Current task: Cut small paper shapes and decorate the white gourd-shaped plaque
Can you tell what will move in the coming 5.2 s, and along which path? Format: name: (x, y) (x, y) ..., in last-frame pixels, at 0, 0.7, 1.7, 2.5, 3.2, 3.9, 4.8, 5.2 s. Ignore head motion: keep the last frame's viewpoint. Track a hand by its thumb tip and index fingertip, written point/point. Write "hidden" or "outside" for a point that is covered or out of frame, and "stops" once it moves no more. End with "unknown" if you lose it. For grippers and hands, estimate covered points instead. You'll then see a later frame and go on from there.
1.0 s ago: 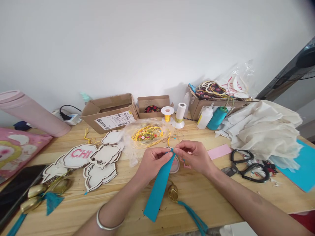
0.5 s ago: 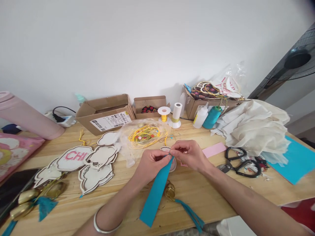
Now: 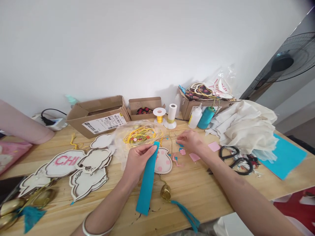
long teal paper strip: (148, 179) (151, 184) (149, 186) (151, 185) (148, 180) (146, 176) (147, 180) (145, 178)
left hand: (158, 146)/(158, 145) (163, 151)/(166, 149) (164, 151)/(167, 150) (162, 150)/(166, 149) (156, 145)/(157, 146) (150, 143)/(152, 143) (154, 144)/(157, 146) (151, 143)/(154, 143)
right hand: (179, 140)/(178, 142) (166, 148)/(169, 149) (165, 147)/(165, 150) (164, 148)/(164, 152) (176, 132)/(177, 137) (156, 132)/(152, 134) (153, 132)/(152, 132) (151, 131)/(152, 132)

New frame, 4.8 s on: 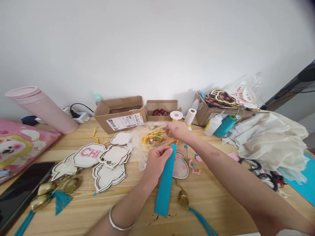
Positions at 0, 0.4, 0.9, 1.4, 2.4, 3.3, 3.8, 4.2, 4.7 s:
left hand: (174, 147)/(176, 149) (171, 145)/(173, 146) (171, 145)/(171, 145) (171, 146)/(171, 145) (178, 150)/(176, 150) stops
right hand: (169, 134)/(167, 134) (167, 133)/(168, 134) (174, 137)/(175, 139) (170, 134)/(170, 136) (187, 146)/(185, 147) (187, 147)/(185, 147) (188, 148)/(187, 148) (186, 145)/(186, 145) (192, 140)/(189, 139)

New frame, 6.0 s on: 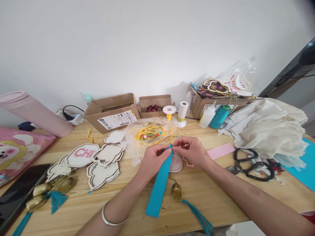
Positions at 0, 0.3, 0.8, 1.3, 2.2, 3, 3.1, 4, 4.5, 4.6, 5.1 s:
long teal paper strip: (160, 184) (158, 180) (159, 181) (160, 181) (160, 183) (156, 180) (157, 180) (155, 177) (161, 177) (164, 174) (183, 129)
black scissors: (245, 167) (245, 167) (245, 167) (245, 167) (245, 167) (245, 167) (245, 167) (239, 171) (236, 171) stops
left hand: (172, 149)/(175, 146) (172, 148)/(175, 147) (172, 147)/(176, 149) (173, 148)/(176, 149) (173, 148)/(174, 148) (173, 147)/(171, 149) (174, 147)/(172, 148) (169, 146)/(168, 146) (180, 156)/(184, 161) (180, 161)/(184, 170) (200, 167)/(199, 156)
right hand: (172, 147)/(171, 147) (174, 146)/(172, 146) (173, 147)/(173, 149) (174, 144)/(175, 149) (174, 145)/(175, 150) (248, 151)/(237, 144) (268, 173)/(241, 158) (246, 165)/(235, 158) (182, 155)/(179, 157) (185, 162)/(182, 164) (218, 155)/(213, 163)

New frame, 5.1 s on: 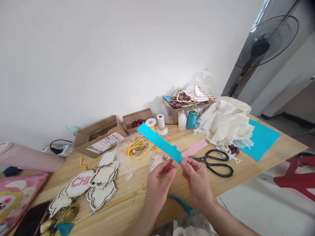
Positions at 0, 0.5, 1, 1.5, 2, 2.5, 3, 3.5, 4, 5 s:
long teal paper strip: (160, 142) (186, 154) (189, 152) (166, 153) (164, 156) (172, 157) (179, 157) (185, 147) stops
black scissors: (209, 162) (209, 162) (209, 162) (209, 161) (215, 163) (196, 186) (192, 181) (206, 169) (199, 171) (178, 170)
small teal paper snippet: hidden hidden hidden hidden hidden hidden hidden hidden (172, 196) (166, 172)
gold bell with teal tassel: (164, 192) (164, 192) (164, 192) (164, 192) (164, 192) (164, 192) (164, 192) (164, 192) (145, 189) (143, 182)
left hand: (174, 171)/(175, 162) (193, 165)/(194, 168) (188, 167)/(190, 164) (158, 163)/(161, 164) (156, 164)/(158, 166) (166, 164)/(168, 165) (173, 166)/(174, 167) (183, 166)/(182, 167) (168, 196)/(171, 197) (167, 171)/(168, 174)
right hand: (182, 160)/(182, 166) (190, 164)/(188, 168) (187, 163)/(184, 167) (220, 171)/(212, 163) (217, 170)/(212, 157) (188, 192)/(181, 181) (185, 186)/(181, 181) (202, 167)/(201, 173) (194, 172)/(190, 167) (166, 173)/(167, 163)

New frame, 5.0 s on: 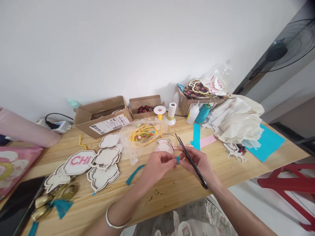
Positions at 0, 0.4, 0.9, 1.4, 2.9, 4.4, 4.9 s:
black scissors: (190, 159) (198, 161) (200, 165) (190, 175) (191, 172) (193, 172) (188, 170)
left hand: (178, 160)/(179, 163) (184, 160)/(184, 159) (180, 158)/(180, 161) (175, 156)/(175, 158) stops
right hand: (178, 162)/(178, 152) (185, 159)/(186, 149) (190, 163)/(186, 157) (185, 176)/(175, 169) (186, 174)/(174, 169) (184, 177)/(178, 171) (184, 172)/(174, 170)

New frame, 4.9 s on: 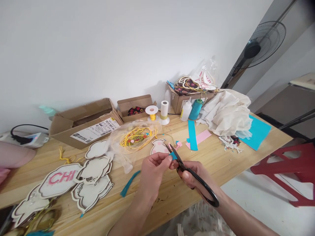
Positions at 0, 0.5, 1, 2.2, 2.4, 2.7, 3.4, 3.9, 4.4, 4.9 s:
black scissors: (187, 170) (183, 172) (187, 170) (196, 170) (197, 170) (197, 170) (189, 159) (188, 150) (187, 151) (193, 170)
small teal paper snippet: (174, 155) (172, 155) (172, 157) (175, 161) (175, 162) (175, 162) (178, 163) (173, 152) (173, 154) (164, 149)
left hand: (173, 156)/(173, 160) (171, 155)/(172, 159) (172, 156)/(173, 160) (174, 160)/(174, 163) (175, 161)/(174, 164) (174, 161)/(173, 164) (177, 163)/(177, 166) (176, 155)/(176, 157) (174, 154)/(175, 158) (166, 149)/(168, 151)
right hand: (183, 173)/(172, 171) (178, 170)/(170, 171) (180, 172)/(173, 171) (186, 176)/(185, 176) (187, 177)/(185, 177) (188, 176)/(184, 177) (176, 163)/(174, 153) (174, 153)/(176, 143) (176, 152)/(177, 144) (188, 171)/(183, 179)

